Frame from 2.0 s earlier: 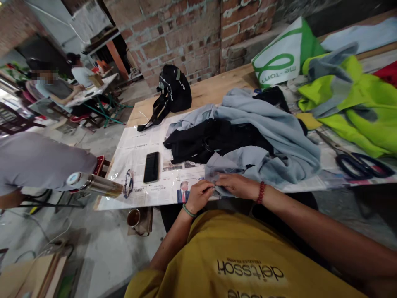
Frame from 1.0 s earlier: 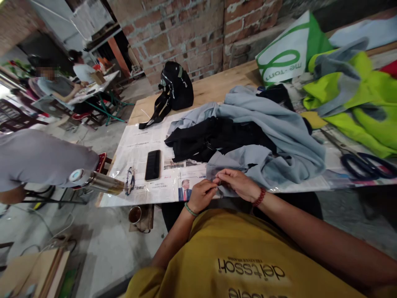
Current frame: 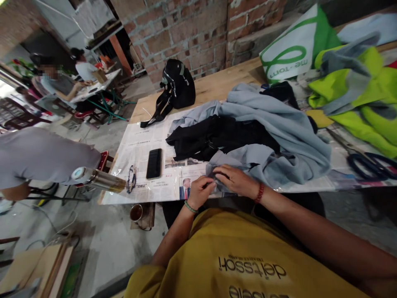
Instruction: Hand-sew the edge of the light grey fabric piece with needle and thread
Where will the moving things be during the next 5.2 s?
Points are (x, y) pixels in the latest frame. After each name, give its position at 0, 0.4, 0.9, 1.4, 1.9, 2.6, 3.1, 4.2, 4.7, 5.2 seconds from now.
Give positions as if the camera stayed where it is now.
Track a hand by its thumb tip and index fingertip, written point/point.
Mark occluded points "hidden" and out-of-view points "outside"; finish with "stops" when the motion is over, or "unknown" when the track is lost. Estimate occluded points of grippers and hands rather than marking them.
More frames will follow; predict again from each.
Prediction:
sewing needle with thread: hidden hidden hidden hidden hidden (217, 167) (231, 162) (282, 107) (273, 123) (263, 142)
right hand: (217, 176)/(214, 176) (220, 184)/(212, 180) (217, 184)/(212, 184) (217, 183)/(212, 182) (219, 187)/(212, 188) (218, 164)/(216, 165) (229, 155)/(231, 157) (287, 108)/(280, 112) unknown

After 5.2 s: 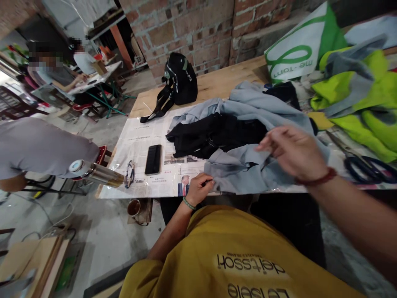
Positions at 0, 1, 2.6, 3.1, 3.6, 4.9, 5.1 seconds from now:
sewing needle with thread: (265, 141) hidden hidden outside outside (325, 178) (313, 177)
left hand: (214, 181)/(215, 181) (235, 189)/(240, 185) (296, 188)/(298, 191) (263, 178)/(264, 182) (243, 178)/(241, 181) (224, 171)/(223, 171) (219, 171)/(219, 171)

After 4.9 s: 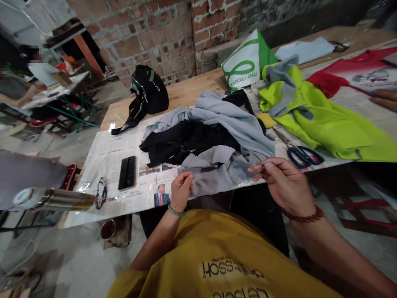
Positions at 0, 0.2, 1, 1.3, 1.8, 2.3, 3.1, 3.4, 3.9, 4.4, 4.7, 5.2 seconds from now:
sewing needle with thread: (261, 170) (254, 170) (234, 182) (230, 182) (263, 159) (262, 159) (260, 157) (235, 171) (206, 193) (192, 200) (190, 198) (188, 195)
left hand: (192, 175)/(192, 175) (187, 175)/(189, 175) (232, 191)/(233, 184) (231, 191)/(232, 185) (228, 201)/(228, 204) (202, 208)/(201, 211) (172, 209)/(174, 209) (182, 193)/(183, 184) (183, 190)/(183, 190) (181, 190)/(182, 191) (181, 190)/(182, 191) (183, 193)/(184, 193)
right hand: (267, 165)/(265, 166) (258, 166)/(255, 166) (237, 176)/(234, 174) (234, 179)/(231, 177) (266, 155)/(268, 154) unknown

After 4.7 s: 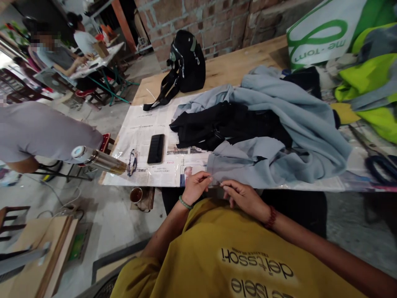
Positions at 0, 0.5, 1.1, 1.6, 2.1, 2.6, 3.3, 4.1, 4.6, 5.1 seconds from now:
sewing needle with thread: (221, 187) (219, 183) (218, 183) (218, 183) (221, 184) (225, 175) (218, 180) (217, 182) (219, 185) (220, 186)
left hand: (213, 178)/(212, 178) (215, 181)/(215, 181) (217, 186)/(217, 186) (215, 182)/(217, 182) (217, 186)/(220, 185) (215, 185)/(219, 184) (214, 185)/(217, 184) (214, 187)/(218, 185) stops
right hand: (224, 187)/(219, 188) (221, 185)/(221, 191) (217, 185)/(220, 191) (218, 187)/(216, 185) (218, 185)/(221, 189) (229, 175)/(226, 176) (219, 178)/(217, 181) (219, 181)/(214, 182) (221, 185)/(217, 185) (222, 184)/(224, 188)

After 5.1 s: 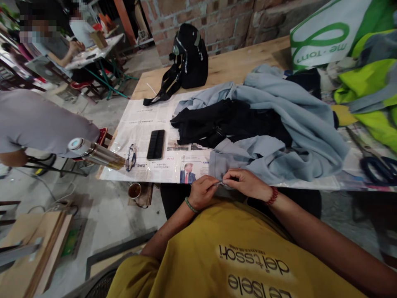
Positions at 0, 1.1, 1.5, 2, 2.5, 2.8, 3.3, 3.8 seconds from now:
light grey fabric piece: (270, 154) (269, 154) (270, 154) (268, 154) (269, 152) (271, 143) (264, 156) (264, 156)
sewing needle with thread: (221, 182) (220, 180) (220, 177) (218, 178) (227, 162) (241, 152) (287, 146) (294, 147)
right hand: (224, 181)/(225, 185) (220, 179)/(220, 184) (224, 172)/(224, 177) (220, 174)/(223, 180) (229, 157)/(229, 162) (244, 146)/(244, 151) (297, 138)/(294, 140) (306, 142)/(296, 144)

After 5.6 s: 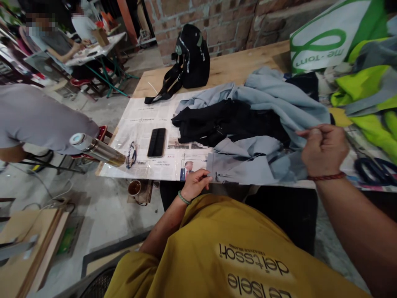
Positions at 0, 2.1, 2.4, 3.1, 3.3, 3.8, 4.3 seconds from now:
light grey fabric piece: (264, 154) (267, 153) (267, 153) (267, 170) stops
sewing needle with thread: (305, 135) hidden hidden (259, 165) (259, 140) (255, 141) (258, 140)
left hand: (213, 178)/(210, 177) (212, 174)/(209, 173) (212, 172)/(208, 169) (226, 163)/(250, 176) (222, 167)/(247, 183) (255, 184)/(260, 187) (242, 182)/(239, 185)

